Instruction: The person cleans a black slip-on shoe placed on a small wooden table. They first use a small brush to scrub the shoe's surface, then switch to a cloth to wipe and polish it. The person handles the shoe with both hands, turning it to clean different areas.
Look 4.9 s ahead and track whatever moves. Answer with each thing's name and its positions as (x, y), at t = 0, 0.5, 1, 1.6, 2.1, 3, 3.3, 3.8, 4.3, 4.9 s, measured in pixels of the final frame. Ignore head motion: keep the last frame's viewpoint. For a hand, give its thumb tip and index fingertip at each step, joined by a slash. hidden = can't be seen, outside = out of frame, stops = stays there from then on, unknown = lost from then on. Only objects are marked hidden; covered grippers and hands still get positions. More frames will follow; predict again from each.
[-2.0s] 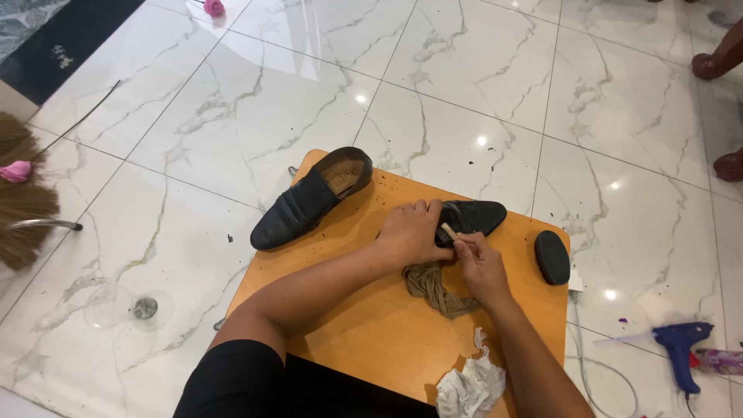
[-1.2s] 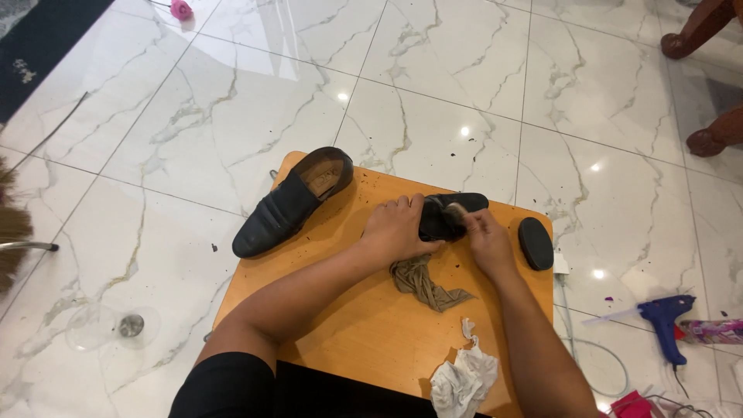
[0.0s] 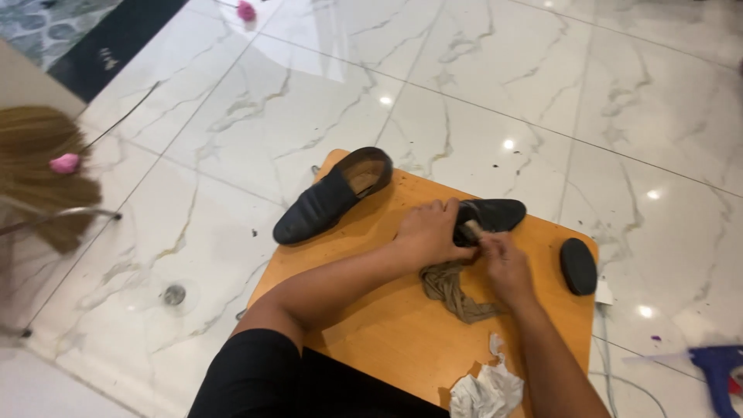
small wooden shoe brush: (474, 229) (492, 222) (491, 221) (477, 229) (500, 222) (492, 223) (481, 231) (499, 220) (482, 228) (477, 234)
right hand: (486, 241)/(484, 241) (499, 234)/(499, 234) (498, 234)/(500, 232) (483, 241)/(486, 236) (506, 229)/(507, 233) (498, 230)/(500, 233) (488, 239)/(489, 239) (504, 226)/(502, 230) (489, 237)/(490, 237) (483, 244)/(485, 242)

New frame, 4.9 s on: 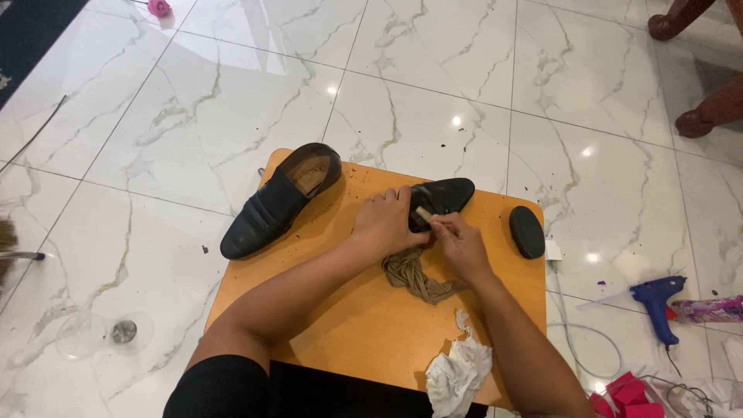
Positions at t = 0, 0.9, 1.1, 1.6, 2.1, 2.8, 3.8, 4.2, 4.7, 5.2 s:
small wooden shoe brush: (425, 216) (420, 220) (457, 194) (418, 219) (454, 198) (456, 196) (460, 195) (441, 206) (434, 212) (445, 207)
right hand: (432, 225)/(433, 223) (425, 231)/(426, 227) (464, 202)/(462, 206) (424, 230)/(425, 227) (463, 205)/(460, 209) (463, 205)/(463, 206) (467, 204)/(463, 205) (447, 217)/(448, 215) (453, 231)/(440, 222) (451, 218)/(452, 216)

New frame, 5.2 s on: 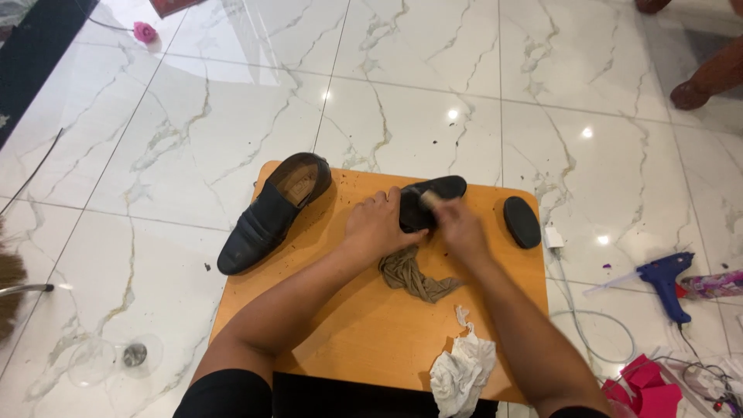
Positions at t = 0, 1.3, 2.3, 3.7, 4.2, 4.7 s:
small wooden shoe brush: (432, 201) (429, 199) (416, 211) (421, 204) (423, 202) (429, 202)
right hand: (438, 211)/(439, 210) (438, 208)/(439, 207) (423, 223)/(424, 219) (427, 213)/(427, 212) (433, 212)/(435, 215) (438, 211)/(440, 212)

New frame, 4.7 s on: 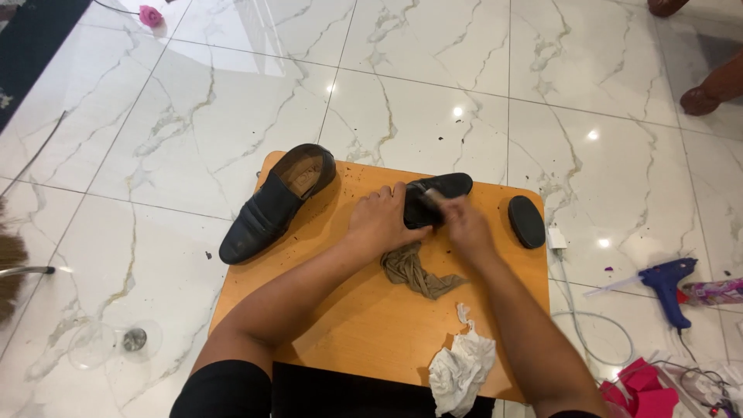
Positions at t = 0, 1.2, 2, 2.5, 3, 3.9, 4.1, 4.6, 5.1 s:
black slip-on shoe: (424, 200) (423, 200) (422, 198) (424, 203) (418, 206) (411, 202) (410, 201) stops
small wooden shoe brush: (435, 199) (430, 200) (415, 214) (451, 190) (457, 195) (442, 199) (422, 209) (459, 184) (448, 188)
left hand: (427, 230)/(394, 197) (427, 231)/(393, 197) (421, 234)/(392, 196) (426, 231)/(393, 198) (413, 248)/(401, 187) (402, 235)/(394, 186) (401, 230)/(395, 185) (397, 223)/(390, 184) (400, 227)/(391, 178)
right hand: (444, 208)/(446, 210) (435, 213)/(435, 212) (426, 227)/(425, 223) (459, 199)/(458, 199) (464, 211)/(468, 203) (437, 214)/(442, 191) (422, 219)/(422, 199) (456, 198)/(460, 175) (445, 203)/(449, 179)

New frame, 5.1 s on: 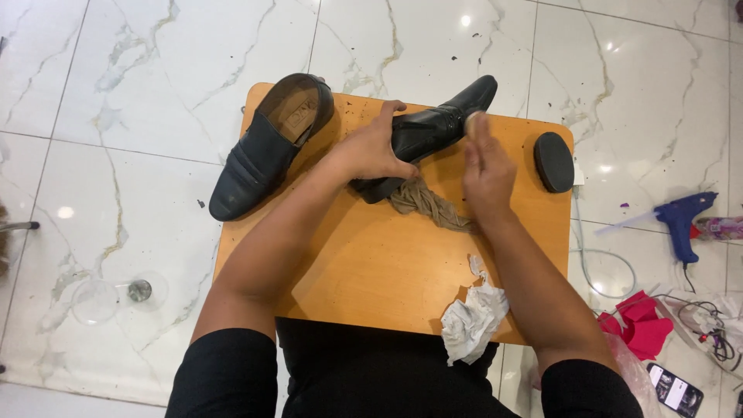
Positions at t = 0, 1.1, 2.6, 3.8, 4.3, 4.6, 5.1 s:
black slip-on shoe: (421, 135) (423, 135) (430, 122) (429, 126) stops
small wooden shoe brush: (475, 125) (485, 125) (464, 125) (433, 136) (470, 113) (462, 117) (446, 129)
left hand: (412, 173)/(401, 111) (393, 164)/(409, 95) (430, 147)/(406, 106) (431, 167)/(409, 129) (434, 154)/(410, 129) stops
right hand: (468, 144)/(478, 114) (482, 144)/(490, 116) (462, 145)/(463, 114) (438, 157)/(442, 127) (474, 128)/(468, 105) (466, 129)/(461, 107) (451, 146)/(446, 118)

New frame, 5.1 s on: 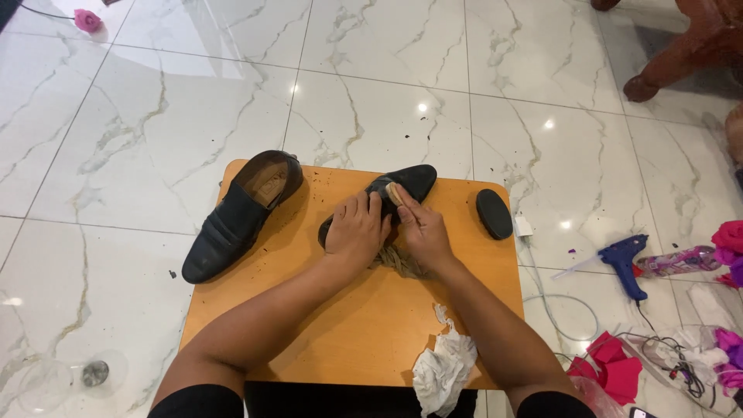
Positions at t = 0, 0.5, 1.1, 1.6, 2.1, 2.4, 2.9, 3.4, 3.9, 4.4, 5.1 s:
small wooden shoe brush: (395, 193) (403, 183) (407, 182) (409, 186) (386, 203) (392, 197) (404, 189) (388, 205) (417, 182) (388, 208) (392, 205)
left hand: (389, 215)/(371, 196) (389, 211)/(370, 195) (387, 207)/(385, 189) (389, 210)/(385, 189) (387, 227)/(361, 185) (391, 222)/(364, 186) (393, 223)/(365, 186) (392, 226)/(367, 189) (397, 224)/(368, 190) (395, 226)/(366, 188) (399, 227)/(362, 190)
right hand: (400, 206)/(393, 185) (406, 193)/(398, 176) (417, 191)/(402, 179) (417, 200)/(411, 183) (391, 219)/(383, 195) (397, 208)/(387, 188) (409, 199)/(398, 184) (392, 218)/(383, 197) (425, 194)/(415, 177) (395, 225)/(385, 203) (402, 220)/(393, 201)

